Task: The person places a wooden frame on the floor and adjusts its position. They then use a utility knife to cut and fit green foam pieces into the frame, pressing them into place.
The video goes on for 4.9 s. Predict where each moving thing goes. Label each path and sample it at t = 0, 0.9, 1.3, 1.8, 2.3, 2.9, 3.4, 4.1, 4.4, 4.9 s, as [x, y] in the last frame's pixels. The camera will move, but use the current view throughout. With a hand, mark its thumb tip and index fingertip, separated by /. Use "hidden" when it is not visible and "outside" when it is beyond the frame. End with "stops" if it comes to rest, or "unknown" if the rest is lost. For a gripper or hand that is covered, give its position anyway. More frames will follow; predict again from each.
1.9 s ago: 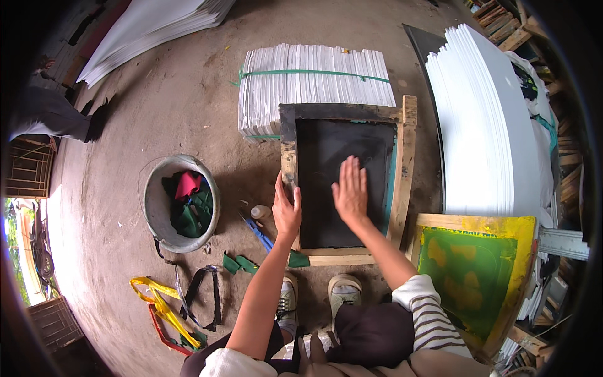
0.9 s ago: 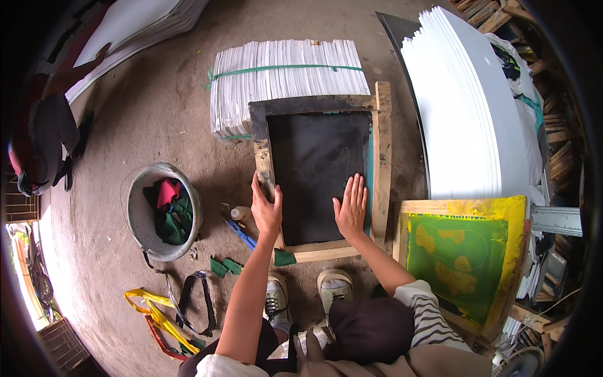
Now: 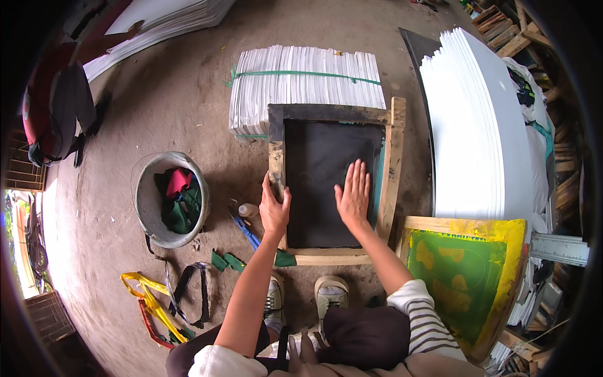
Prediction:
wooden frame with black screen: [334, 183] [336, 182] [336, 181] [335, 182] [335, 183] [332, 182] [331, 175] [332, 172] stops
left hand: [287, 188]/[268, 172] [290, 188]/[269, 171] [289, 187]/[270, 172] [289, 188]/[270, 172] [290, 189]/[270, 173] [288, 188]/[269, 171] [283, 173]/[265, 157] stops
right hand: [338, 184]/[354, 163] [338, 158]/[353, 137] [324, 172]/[333, 146] [343, 169]/[356, 147] [350, 177]/[368, 158] [344, 206]/[365, 187] [338, 193]/[361, 174] [338, 168]/[362, 147] [325, 195]/[333, 169] [333, 158]/[351, 133]

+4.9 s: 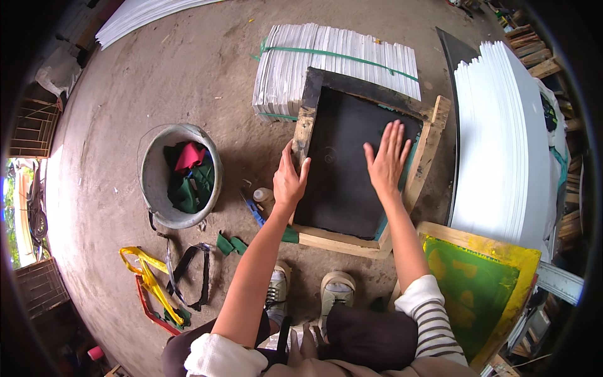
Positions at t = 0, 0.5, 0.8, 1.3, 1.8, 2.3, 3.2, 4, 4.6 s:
wooden frame with black screen: [358, 161] [362, 160] [359, 158] [358, 158] [359, 159] [359, 160] [360, 206] [355, 180] [352, 173]
left hand: [309, 158]/[292, 142] [306, 158]/[293, 141] [297, 155]/[294, 139] [295, 155]/[295, 142] [297, 155]/[295, 143] [295, 154]/[293, 143] [303, 177]/[302, 153] [290, 229]/[289, 217] [294, 232]/[299, 219]
right hand: [361, 150]/[384, 127] [362, 130]/[386, 113] [320, 193]/[319, 168] [319, 209]/[316, 185] [320, 205]/[317, 181] [323, 204]/[319, 180] [415, 227]/[413, 222] [379, 232]/[378, 227] [314, 223]/[312, 218]

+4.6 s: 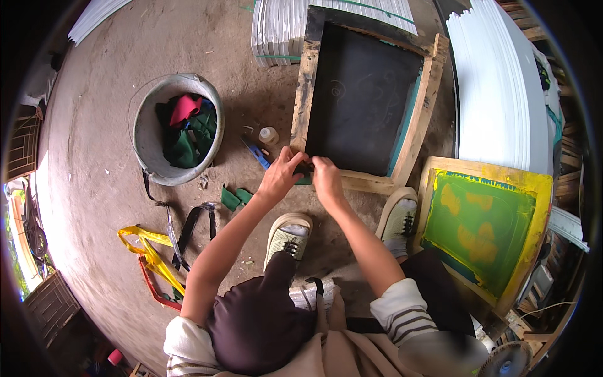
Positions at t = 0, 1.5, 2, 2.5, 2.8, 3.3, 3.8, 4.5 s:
dark green scrap piece: [303, 172] [346, 164] [352, 164] [361, 172] [365, 158] [364, 147] [350, 145] [358, 148]
small translucent plastic bottle: [269, 136] [269, 136] [269, 136] [269, 136] [269, 136] [269, 136] [278, 135] [336, 150]
left hand: [301, 176]/[305, 160] [300, 165]/[284, 138] [301, 159]/[285, 128] [297, 166]/[281, 135] [303, 165]/[281, 136] [269, 147]/[257, 126] [290, 147]/[280, 130] [333, 159]/[330, 141]
right hand: [320, 165]/[318, 160] [348, 159]/[347, 156] [353, 159]/[352, 156] [363, 170]/[361, 165] [365, 156]/[363, 151] [358, 154]/[356, 150] [358, 145]/[353, 140] [367, 146]/[365, 142]

